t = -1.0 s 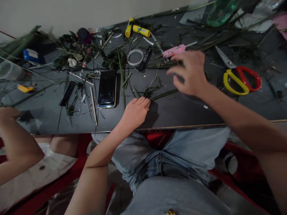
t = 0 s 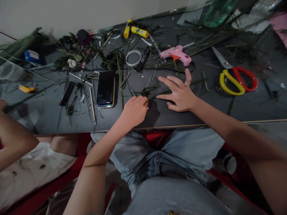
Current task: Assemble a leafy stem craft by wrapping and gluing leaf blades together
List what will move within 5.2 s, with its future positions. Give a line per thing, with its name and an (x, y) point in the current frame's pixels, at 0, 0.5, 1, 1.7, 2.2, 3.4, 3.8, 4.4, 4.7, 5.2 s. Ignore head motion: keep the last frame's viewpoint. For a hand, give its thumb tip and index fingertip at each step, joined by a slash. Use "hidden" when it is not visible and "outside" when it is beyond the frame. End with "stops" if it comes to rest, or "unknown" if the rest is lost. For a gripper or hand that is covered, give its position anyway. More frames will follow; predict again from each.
leafy wire stem craft: (146, 95) (151, 94) (156, 92) (158, 89) (157, 90) (155, 92) (154, 93) (143, 99) stops
left hand: (147, 107)/(146, 104) (151, 102)/(153, 98) (154, 101)/(157, 97) (160, 100)/(160, 95) (157, 101)/(160, 95) (156, 102)/(159, 95) (157, 100)/(161, 94) (134, 104)/(138, 100) (141, 109)/(140, 96) (131, 102)/(130, 86)
right hand: (166, 101)/(157, 97) (167, 92)/(164, 93) (167, 92)/(164, 93) (168, 91)/(164, 93) (167, 96)/(163, 95) (167, 96)/(163, 92) (170, 90)/(165, 89) (169, 98)/(168, 90) (149, 103)/(143, 94) (149, 101)/(144, 103)

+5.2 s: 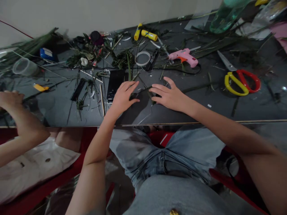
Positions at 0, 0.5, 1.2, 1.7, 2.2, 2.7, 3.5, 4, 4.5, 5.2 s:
leafy wire stem craft: (152, 96) (174, 95) (174, 95) (174, 95) (174, 95) (174, 95) (178, 97) (176, 96) (173, 84) (160, 86)
long green leaf blade: (130, 70) (130, 73) (118, 71) (152, 76) (168, 77) (154, 84) (160, 86) (147, 89) (148, 124) (171, 105)
left hand: (140, 98)/(140, 83) (133, 89)/(129, 90) (120, 81)/(120, 86) (160, 94)/(158, 98) (159, 97)/(159, 95) (134, 80)/(135, 81) (156, 90)/(158, 89) (145, 91)/(145, 97) (150, 122)/(149, 130) (169, 107)/(171, 105)
right hand: (157, 98)/(153, 100) (185, 92)/(177, 89) (193, 91)/(190, 88) (165, 108)/(163, 109) (179, 88)/(177, 88) (172, 93)/(170, 95) (184, 100)/(180, 94) (174, 98)/(169, 97) (155, 72)/(164, 76) (170, 100)/(167, 108)

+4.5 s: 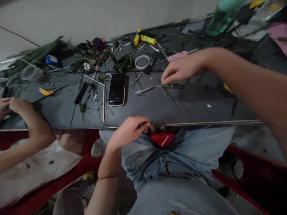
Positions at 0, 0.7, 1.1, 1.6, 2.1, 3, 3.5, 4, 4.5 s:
leafy wire stem craft: (172, 85) (158, 88) (157, 89) (162, 90) (162, 82) (167, 84) (167, 88) (164, 81) (166, 84)
long green leaf blade: (147, 124) (170, 106) (190, 93) (202, 96) (184, 92) (188, 107) (218, 67) (178, 72) (178, 77)
left hand: (150, 123)/(149, 130) (168, 108)/(170, 106) (144, 93)/(145, 83) (155, 95)/(154, 93) (156, 95)/(153, 80) (145, 88)/(145, 86) (164, 80)/(161, 81) (161, 79)/(163, 77) (163, 82)/(165, 79)
right hand: (154, 74)/(163, 78) (168, 101)/(166, 108) (178, 93)/(179, 98) (169, 93)/(164, 91) (160, 91)/(162, 96) (165, 90)/(167, 93) (198, 71)/(202, 80) (166, 74)/(168, 81) (165, 81)/(168, 86)

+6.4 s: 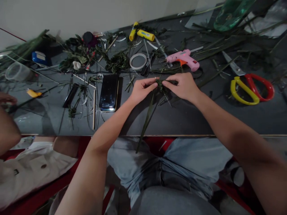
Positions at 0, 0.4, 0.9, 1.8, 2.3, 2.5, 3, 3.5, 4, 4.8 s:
leafy wire stem craft: (160, 87) (165, 78) (157, 89) stops
long green leaf blade: (173, 84) (180, 75) (180, 72) (176, 101) stops
left hand: (159, 85)/(160, 80) (159, 89)/(160, 84) (157, 83)/(159, 78) (155, 79)/(154, 83) (156, 79)/(154, 84) stops
right hand: (160, 83)/(163, 87) (167, 71)/(169, 78) (173, 65)/(175, 75) (181, 66)/(195, 65) (182, 74)/(195, 71) (179, 74)/(191, 71) (178, 75)/(190, 72) (182, 74)/(192, 69) (179, 74)/(185, 73) (178, 74)/(189, 71)

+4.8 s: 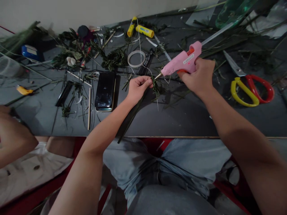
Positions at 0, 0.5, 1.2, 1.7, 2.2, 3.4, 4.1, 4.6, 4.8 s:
pink hot glue gun: (184, 61) (185, 61) (184, 53) stops
long green leaf blade: (176, 102) (176, 102) (176, 102) (182, 92) hidden (173, 85) (175, 83) (175, 86) (175, 86)
left hand: (156, 77)/(151, 85) (155, 77)/(151, 85) (150, 79)/(150, 83) (150, 79)/(149, 83) (153, 81)/(153, 83) (155, 83)/(155, 86) stops
right hand: (178, 73)/(190, 70) (180, 74)/(191, 69) (184, 63)/(184, 62) (181, 94)/(180, 97) unknown

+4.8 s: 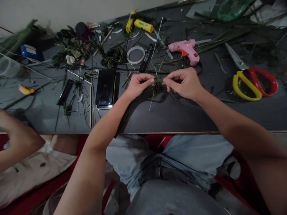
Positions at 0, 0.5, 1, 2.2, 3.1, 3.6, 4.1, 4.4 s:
leafy wire stem craft: (157, 85) (158, 86) (159, 84) (159, 84) (160, 86) (161, 84) (163, 59) (164, 68)
long green leaf blade: (175, 81) (174, 82) (175, 78) (177, 87) (178, 88) (182, 86) (181, 60) (186, 70)
left hand: (157, 80)/(155, 81) (157, 80)/(156, 82) (156, 78)/(156, 80) (157, 76)/(158, 80) (158, 78)/(158, 80) (159, 78)/(157, 80) (161, 65)/(157, 61) (156, 91)/(162, 93)
right hand: (160, 81)/(164, 86) (161, 84)/(167, 90) (162, 81)/(164, 84) (156, 76)/(163, 80) (155, 78)/(161, 82) (164, 78)/(163, 77) (169, 67)/(169, 66) (208, 61)/(206, 32)

